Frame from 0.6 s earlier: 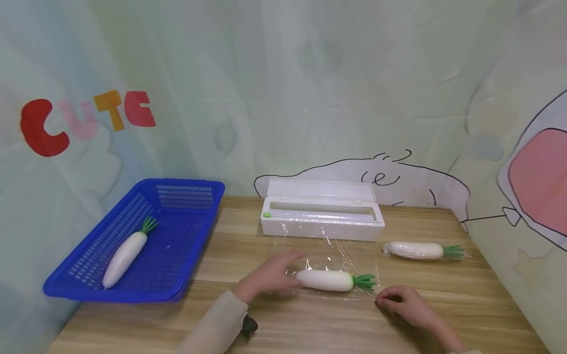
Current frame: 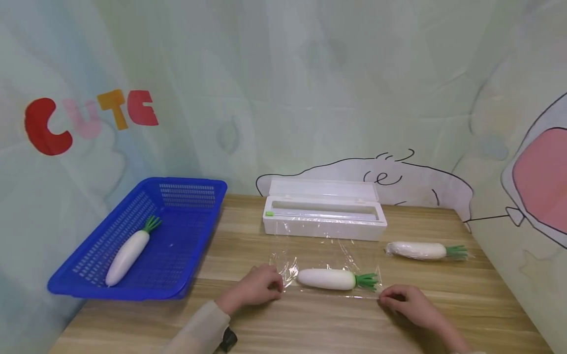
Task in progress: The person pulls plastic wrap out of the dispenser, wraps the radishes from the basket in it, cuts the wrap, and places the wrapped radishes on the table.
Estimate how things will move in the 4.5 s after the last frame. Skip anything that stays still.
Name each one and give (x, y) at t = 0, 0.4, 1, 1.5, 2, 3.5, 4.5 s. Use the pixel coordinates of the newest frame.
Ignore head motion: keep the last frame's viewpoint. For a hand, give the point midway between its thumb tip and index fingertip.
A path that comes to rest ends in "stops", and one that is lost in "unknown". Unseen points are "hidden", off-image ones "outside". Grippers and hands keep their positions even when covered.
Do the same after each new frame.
white radish with green leaves: (336, 279) (336, 279) (336, 279) (336, 279) (336, 279) (332, 261) (330, 249)
clear plastic wrap sheet: (328, 260) (329, 259) (327, 257) (327, 253) (327, 251) (327, 249) (326, 241)
left hand: (271, 293) (270, 284) (271, 274) (272, 262) (273, 257) (303, 265) (304, 248)
right hand: (367, 297) (367, 287) (366, 274) (364, 262) (361, 260) (330, 264) (325, 249)

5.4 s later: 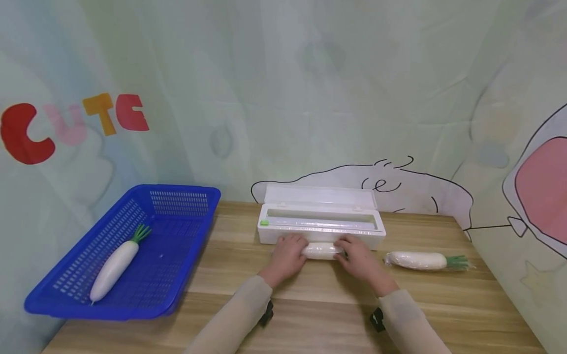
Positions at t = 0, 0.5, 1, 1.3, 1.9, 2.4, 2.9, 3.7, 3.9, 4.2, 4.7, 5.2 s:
clear plastic wrap sheet: (322, 247) (322, 245) (321, 251) (318, 252) (305, 254) stops
green slide cutter: (264, 223) (264, 223) (264, 223) (264, 223) (264, 223) (264, 223) (264, 224) (272, 224) (274, 226) (305, 225) (370, 227) (378, 228)
left hand: (297, 248) (296, 247) (296, 252) (294, 251) (261, 222) stops
right hand: (322, 249) (322, 248) (323, 254) (323, 251) (294, 219) (262, 218) (255, 223) (265, 227) (269, 227) (299, 227) (356, 227) (370, 229)

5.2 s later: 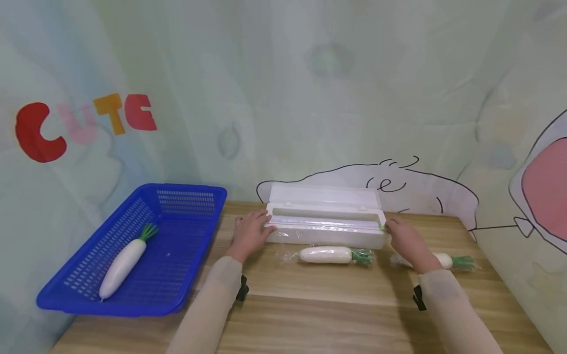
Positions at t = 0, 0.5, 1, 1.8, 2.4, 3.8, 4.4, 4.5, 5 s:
left hand: (265, 220) (268, 223) (268, 227) (266, 232) (266, 239) (267, 247) (280, 245) (281, 247) (285, 250)
right hand: (376, 228) (365, 231) (363, 233) (359, 233) (363, 243) (362, 257) (361, 253) (360, 254) (358, 257)

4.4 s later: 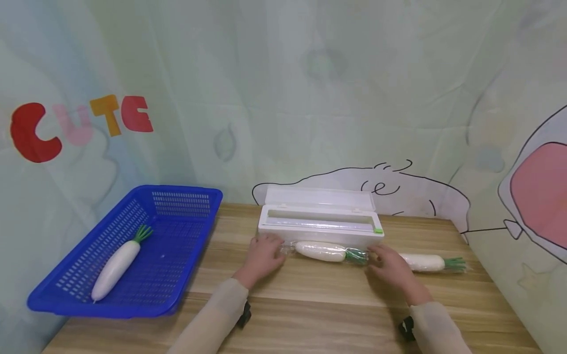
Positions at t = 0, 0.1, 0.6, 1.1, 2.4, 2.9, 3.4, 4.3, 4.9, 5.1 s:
white radish with green leaves: (330, 252) (329, 252) (329, 251) (330, 256) (377, 298) (433, 276) stops
clear plastic wrap sheet: (324, 251) (325, 251) (328, 251) (331, 257) (381, 298) (436, 275) (441, 274) (436, 274) stops
left hand: (275, 247) (276, 249) (280, 252) (278, 254) (322, 289) (374, 270) (382, 269) (332, 231) (272, 205) (267, 214)
right hand: (355, 255) (354, 255) (352, 259) (359, 257) (402, 295) (453, 278) (459, 274) (449, 238) (364, 213) (354, 222)

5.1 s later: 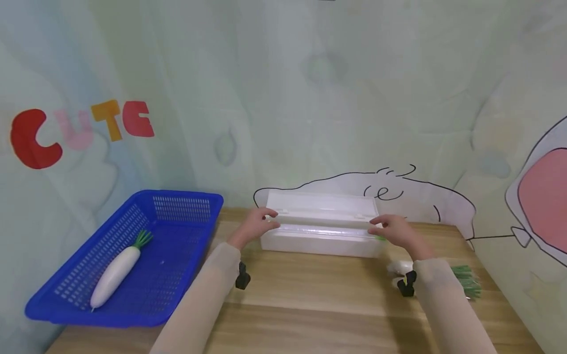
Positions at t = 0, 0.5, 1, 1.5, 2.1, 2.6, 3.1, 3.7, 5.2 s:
clear plastic wrap sheet: (323, 230) (321, 231) (319, 224) (319, 222) (320, 221) (321, 220) (322, 220) (323, 219) (325, 215)
left hand: (268, 218) (267, 225) (265, 218) (266, 212) (264, 212) (264, 211) (265, 209) (265, 207) (264, 198)
right hand: (357, 227) (356, 236) (353, 223) (353, 220) (356, 218) (358, 217) (359, 215) (360, 213) (365, 205)

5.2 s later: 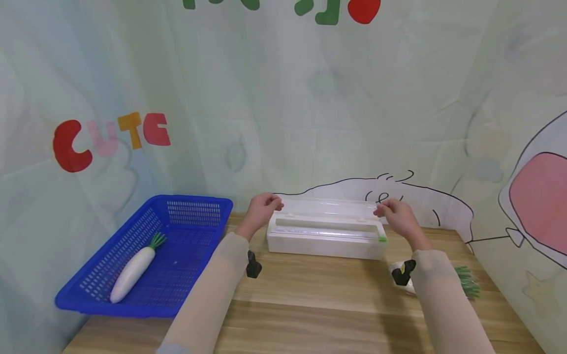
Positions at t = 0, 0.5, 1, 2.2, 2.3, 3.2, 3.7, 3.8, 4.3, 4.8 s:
clear plastic wrap sheet: (329, 216) (329, 216) (330, 214) (330, 210) (329, 210) (331, 204) (331, 203) (331, 202) (331, 199) (333, 197)
left hand: (271, 201) (271, 198) (271, 195) (269, 185) (270, 184) (270, 176) (270, 172) (270, 171) (269, 166) (270, 161)
right hand: (366, 208) (367, 204) (369, 201) (370, 192) (371, 190) (373, 182) (375, 177) (375, 176) (378, 171) (380, 168)

